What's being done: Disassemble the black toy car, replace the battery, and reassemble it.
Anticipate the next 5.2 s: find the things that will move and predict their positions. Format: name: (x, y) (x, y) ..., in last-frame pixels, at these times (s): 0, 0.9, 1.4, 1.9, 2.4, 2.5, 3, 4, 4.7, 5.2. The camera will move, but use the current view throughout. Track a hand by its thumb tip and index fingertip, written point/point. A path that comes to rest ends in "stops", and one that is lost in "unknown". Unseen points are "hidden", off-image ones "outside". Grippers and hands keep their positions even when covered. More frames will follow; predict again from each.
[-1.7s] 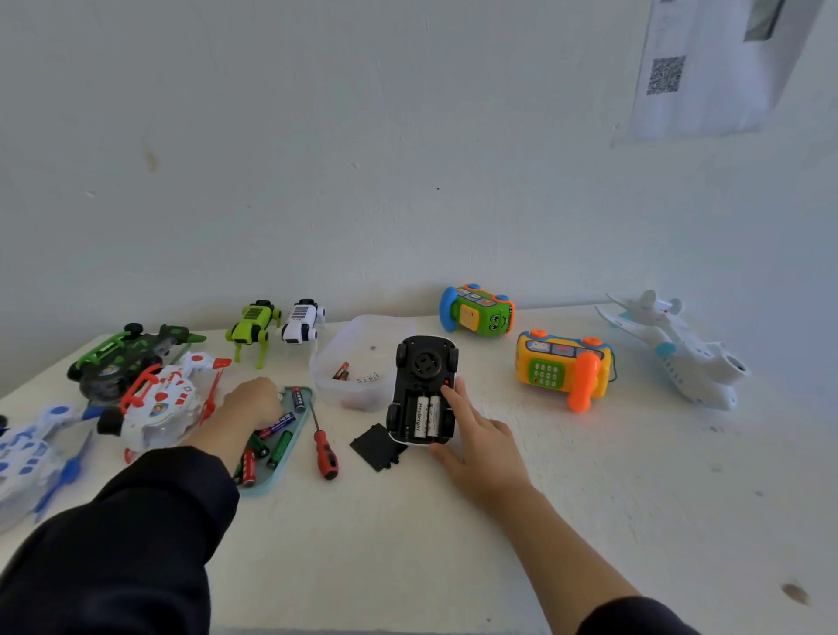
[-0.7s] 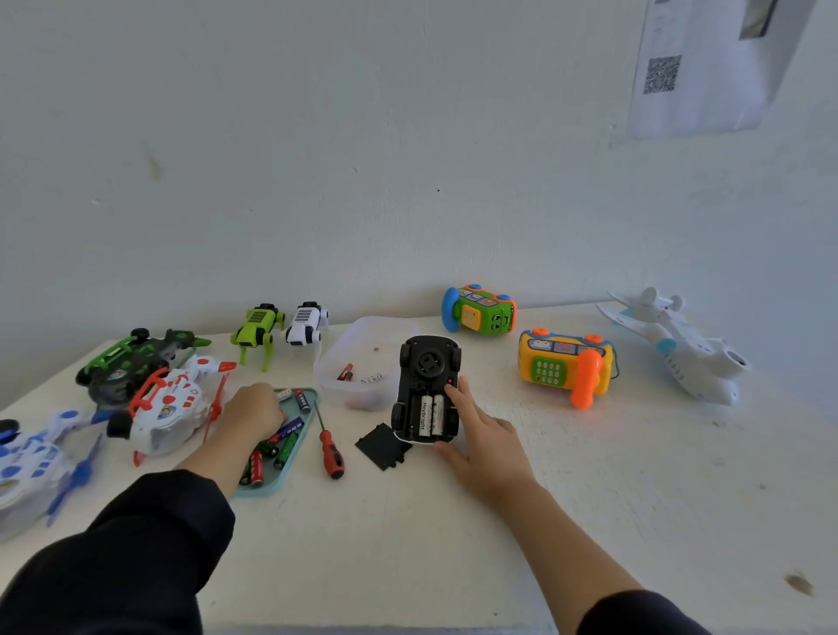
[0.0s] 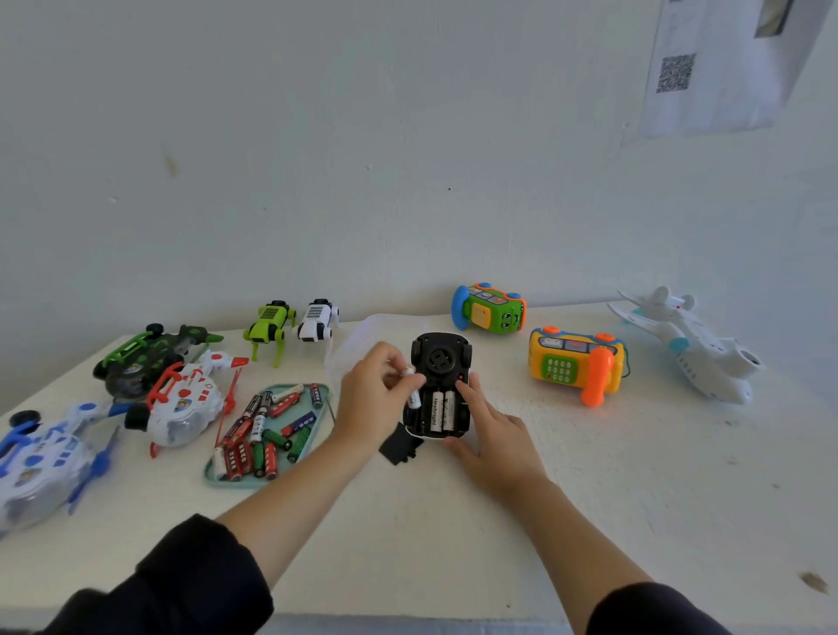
white police toy car with black underside: (439, 385) (434, 384) (434, 384) (434, 384) (437, 384) (437, 383) (438, 383) (441, 382) (511, 369) (481, 375)
black battery cover: (401, 445) (401, 445) (401, 445) (385, 408) (433, 397) (441, 398) (446, 406) (448, 409) hidden hidden
white AA battery: (412, 390) (427, 408) (428, 417) (428, 417) (428, 417) (428, 417) hidden hidden hidden hidden
left hand: (419, 376)/(405, 375) (426, 407)/(420, 398) (414, 457)/(395, 435) (374, 372)/(386, 382) (422, 375)/(440, 363) (428, 378)/(448, 368) (430, 386)/(448, 372) (435, 399)/(433, 386) (455, 401)/(452, 332) (440, 410)/(459, 342)
right hand: (443, 433)/(456, 377) (443, 429)/(453, 375) (447, 430)/(456, 374) (450, 429)/(458, 377) (451, 428)/(460, 378) (450, 428)/(460, 379) (450, 427)/(462, 375) (453, 426)/(464, 379) (518, 378)/(513, 378) (525, 379)/(493, 397)

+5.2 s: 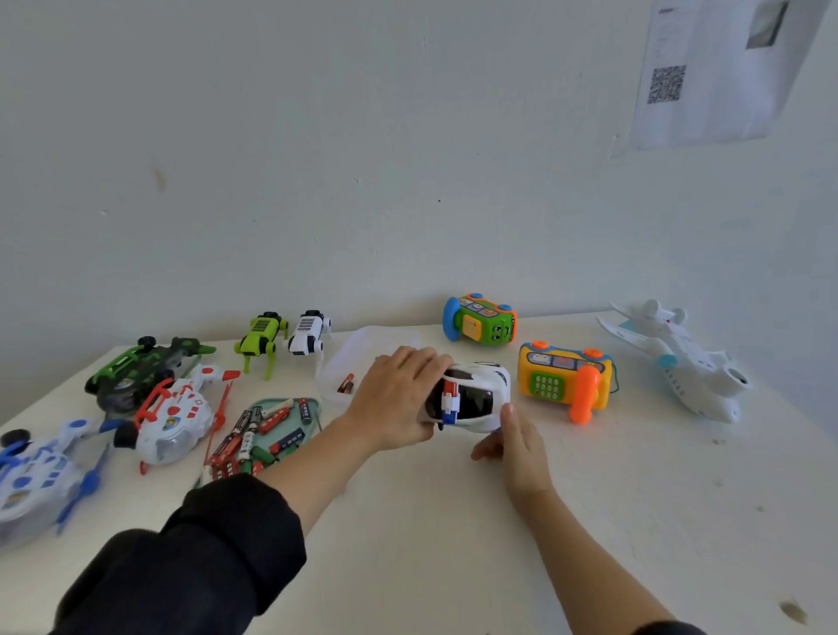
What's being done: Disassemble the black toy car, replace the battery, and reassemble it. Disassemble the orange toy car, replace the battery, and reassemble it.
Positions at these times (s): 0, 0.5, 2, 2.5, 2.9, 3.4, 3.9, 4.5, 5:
white police toy car with black underside: (465, 397) (326, 296) (368, 333) (366, 338) (365, 337) (364, 341) (362, 344) (359, 339) (356, 339)
left hand: (426, 429)/(445, 362) (336, 331)/(302, 292) (385, 315)/(344, 317) (383, 346)/(349, 308) (386, 342)/(354, 309) (401, 292)/(384, 292) (384, 330)/(362, 322) (376, 328)/(351, 310) (450, 313)/(435, 295)
right hand: (508, 402)/(478, 417) (392, 360)/(407, 337) (479, 349)/(480, 346) (480, 354)/(479, 349) (481, 354)/(480, 349) (483, 348)/(483, 345) stops

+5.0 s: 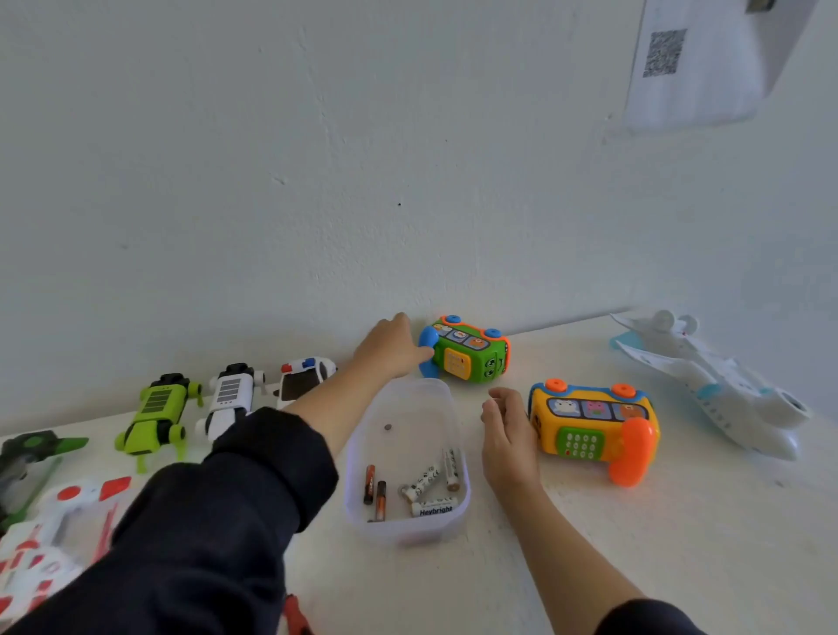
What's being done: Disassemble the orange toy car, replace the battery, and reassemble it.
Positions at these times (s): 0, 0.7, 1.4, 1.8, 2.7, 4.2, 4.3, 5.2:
red-handled screwdriver: (293, 613) (293, 613) (293, 613) (300, 585) (316, 511) (396, 495) (406, 437) (343, 432)
orange and green toy car: (465, 350) (449, 348) outside outside outside outside outside outside
green battery cover: hidden hidden outside (483, 617) outside outside outside outside
left hand: (429, 349)/(404, 325) (411, 284)/(398, 288) (454, 606)/outside (409, 549)/(428, 580) (298, 576)/(291, 568) (423, 631)/(392, 574) (411, 494)/(390, 448) (301, 473)/(294, 461)
right hand: (488, 398)/(484, 391) (503, 411)/(489, 401) (575, 612)/(501, 546) (570, 591)/(556, 558) outside/(596, 601) outside/(492, 552) outside/(492, 558) outside/(477, 585)

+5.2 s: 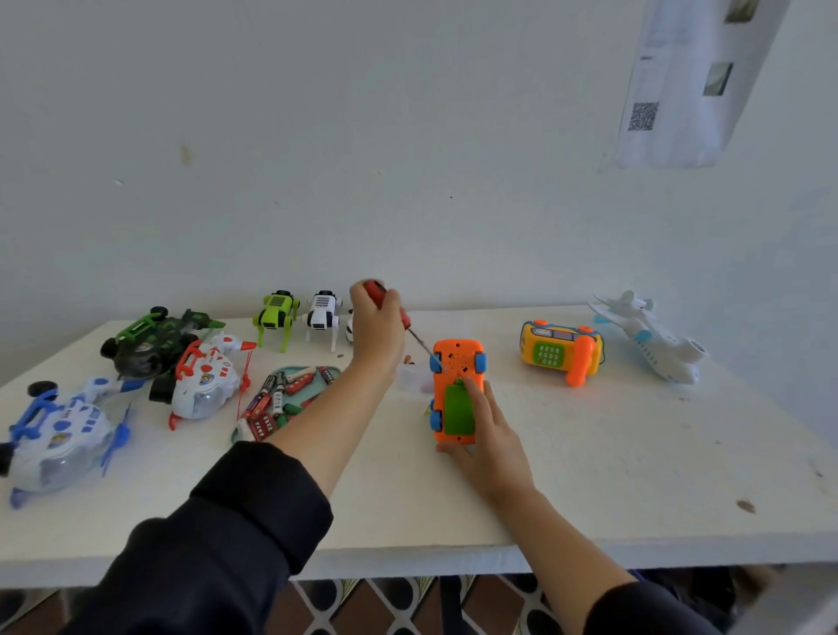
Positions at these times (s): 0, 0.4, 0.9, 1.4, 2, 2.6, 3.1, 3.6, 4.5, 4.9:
red-handled screwdriver: (399, 314) (443, 385) (375, 400) (403, 342) (418, 360) (403, 307) (447, 393) (387, 387) (368, 381) (429, 333)
green battery cover: (458, 408) (460, 415) (427, 422) (380, 433) stops
green AA battery: hidden hidden (450, 405) (450, 405) (450, 405) (451, 403) (424, 373) (403, 350) hidden hidden
clear plastic container: (414, 371) (414, 371) (414, 371) (414, 371) (414, 371) (414, 371) (414, 371) (414, 371) (403, 377) (424, 400)
left hand: (388, 295)/(385, 289) (460, 383)/(454, 383) (380, 398)/(374, 399) (415, 332)/(407, 317) (433, 349)/(419, 344) (400, 284)/(395, 283) (458, 389)/(446, 388) (398, 324)/(389, 339) (360, 398)/(378, 402) (440, 330)/(433, 321)
right hand: (438, 442)/(466, 372) (441, 444)/(476, 381) (439, 433)/(462, 375) (441, 431)/(464, 377) (440, 433)/(459, 381) (448, 437)/(457, 384) (447, 428)/(466, 379) (444, 449)/(465, 399) (460, 426)/(476, 407) (462, 423)/(484, 365)

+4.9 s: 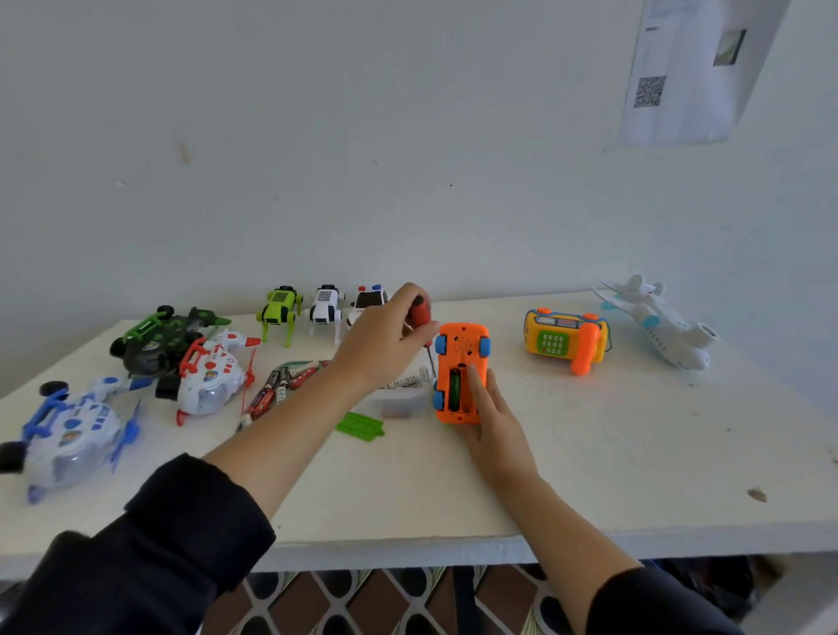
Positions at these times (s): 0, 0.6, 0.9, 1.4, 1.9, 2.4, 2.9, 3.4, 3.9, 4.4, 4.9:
red-handled screwdriver: (422, 325) (433, 344) (432, 306) (431, 330) (430, 303) hidden hidden hidden (415, 323) (417, 346) (413, 310)
left hand: (435, 321)/(428, 312) (449, 337)/(435, 332) (432, 286)/(425, 277) (445, 317)/(430, 316) (437, 293)/(428, 286) (429, 334)/(436, 332) (443, 379)/(429, 383) (439, 381)/(432, 381) (434, 309)/(422, 321) (429, 330)/(420, 324) (415, 272)/(408, 282)
right hand: (462, 414)/(483, 355) (455, 428)/(466, 378) (459, 423)/(474, 369) (458, 421)/(471, 369) (455, 445)/(450, 396) (449, 423)/(468, 385) (455, 433)/(465, 401) (455, 439)/(463, 409) (449, 417)/(469, 358) (463, 421)/(482, 364) (468, 424)/(480, 365)

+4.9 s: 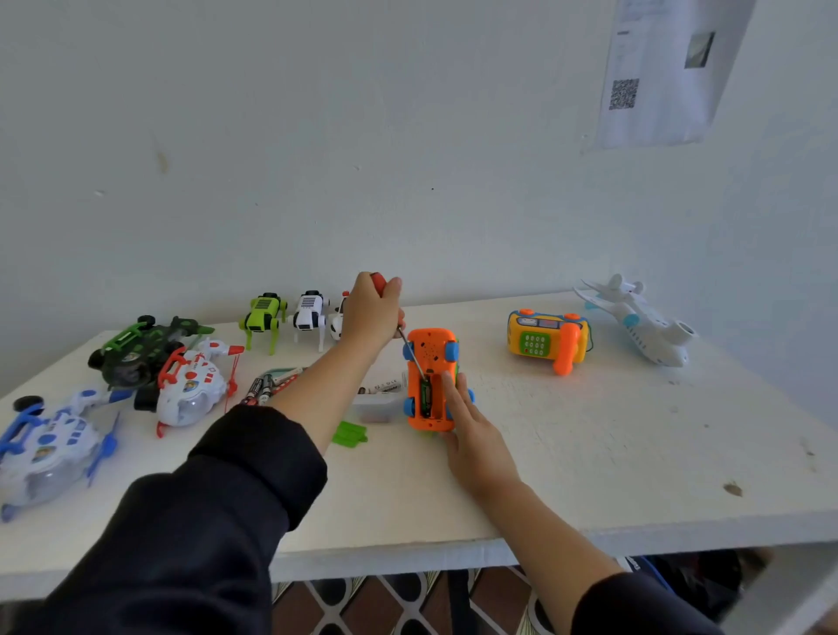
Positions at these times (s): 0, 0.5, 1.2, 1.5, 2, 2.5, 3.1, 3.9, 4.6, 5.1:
red-handled screwdriver: (393, 314) (414, 398) (379, 371) (339, 360) (357, 385) (363, 384) (366, 403) stops
orange and green toy car: (431, 380) (435, 376) (437, 376) (438, 376) (455, 373) (427, 384) (422, 385) stops
green AA battery: (426, 397) (427, 393) (403, 372) (420, 333) stops
clear plastic container: (378, 386) (378, 386) (378, 386) (374, 372) (403, 353) (411, 342) stops
left hand: (394, 276)/(388, 286) (418, 392)/(424, 375) (395, 359)/(385, 358) (353, 363)/(338, 366) (377, 344)/(376, 349) (366, 398)/(370, 390) (311, 409)/(304, 402) (302, 418)/(309, 404) (303, 427)/(314, 410) (216, 428)/(207, 404)
right hand: (450, 426)/(460, 368) (449, 427)/(470, 371) (451, 425)/(473, 370) (442, 416)/(458, 365) (463, 417)/(480, 362) (427, 431)/(439, 370) (420, 434)/(432, 374) stops

